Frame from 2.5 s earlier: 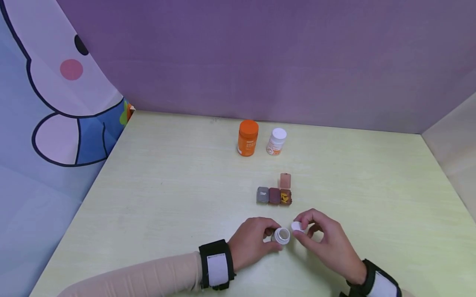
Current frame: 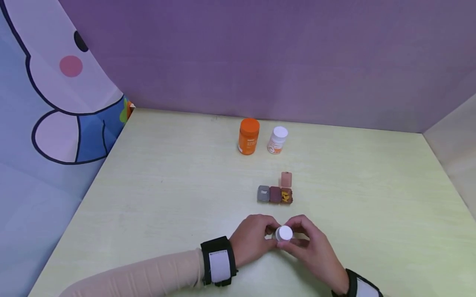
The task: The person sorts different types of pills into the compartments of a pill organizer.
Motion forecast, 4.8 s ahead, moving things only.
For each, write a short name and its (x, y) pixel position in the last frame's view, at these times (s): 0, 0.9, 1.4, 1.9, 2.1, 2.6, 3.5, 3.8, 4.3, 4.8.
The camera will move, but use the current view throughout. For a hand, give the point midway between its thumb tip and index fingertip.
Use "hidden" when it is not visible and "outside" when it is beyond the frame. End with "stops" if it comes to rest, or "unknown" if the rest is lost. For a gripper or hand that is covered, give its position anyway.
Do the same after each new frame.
small white pill bottle: (282, 236) (282, 235) (282, 235) (282, 235) (282, 236) (282, 236) (282, 238) (282, 237) (308, 216) (360, 175)
small white bottle cap: (285, 233) (285, 231) (285, 232) (284, 232) (285, 232) (285, 232) (286, 234) (287, 235) (313, 213) (365, 171)
left hand: (277, 233) (278, 234) (278, 234) (278, 233) (278, 234) (278, 234) (267, 197) (264, 182) (264, 187) (264, 187)
right hand: (276, 229) (277, 224) (275, 227) (276, 225) (276, 225) (275, 227) (277, 232) (277, 232) (301, 210) (351, 173)

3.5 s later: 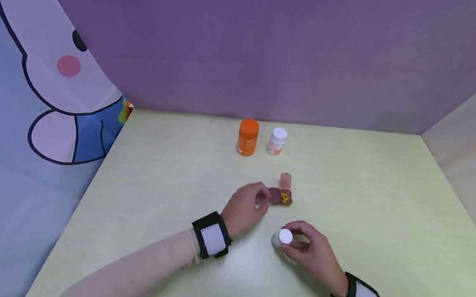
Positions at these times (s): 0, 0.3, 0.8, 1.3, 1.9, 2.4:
small white pill bottle: (281, 239) (281, 239) (308, 217) (359, 176) (364, 174) (364, 174)
small white bottle cap: (286, 236) (286, 237) (312, 214) (364, 172) (369, 170) (369, 170)
left hand: (266, 198) (263, 183) (263, 188) stops
right hand: (276, 233) (276, 234) (301, 212) (351, 175) (361, 166) (313, 137)

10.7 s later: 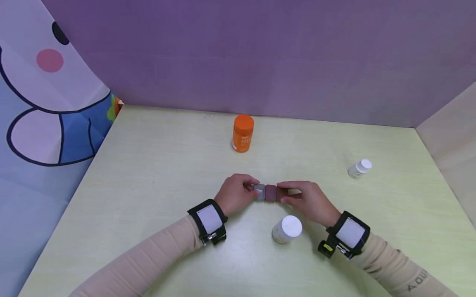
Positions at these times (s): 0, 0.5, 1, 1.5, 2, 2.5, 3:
right hand: (275, 191) (270, 192) (263, 196) (264, 196) (264, 191) (270, 179) (270, 176)

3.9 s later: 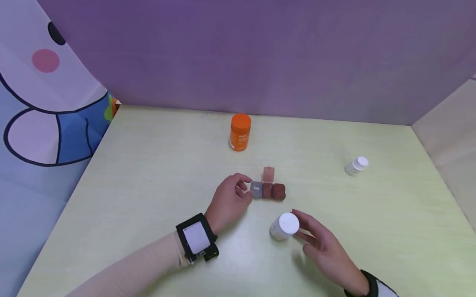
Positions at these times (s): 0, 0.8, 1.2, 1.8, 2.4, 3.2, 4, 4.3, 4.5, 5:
left hand: (250, 187) (275, 231) stops
right hand: (292, 223) (284, 232) (278, 220) (273, 221) (272, 218) (270, 222) stops

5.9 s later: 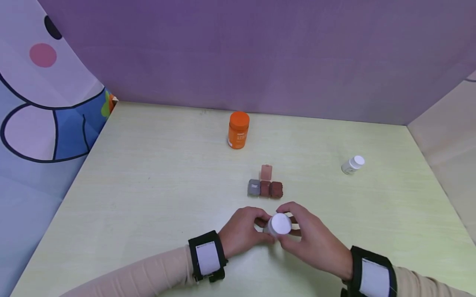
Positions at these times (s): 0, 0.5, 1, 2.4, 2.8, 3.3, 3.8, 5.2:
larger white bottle cap: (280, 224) (281, 224) (281, 224) (287, 221) (309, 220) (311, 246) (317, 250) (317, 250)
right hand: (272, 221) (270, 221) (271, 220) (276, 219) (293, 215) (301, 240) (305, 244) (270, 223)

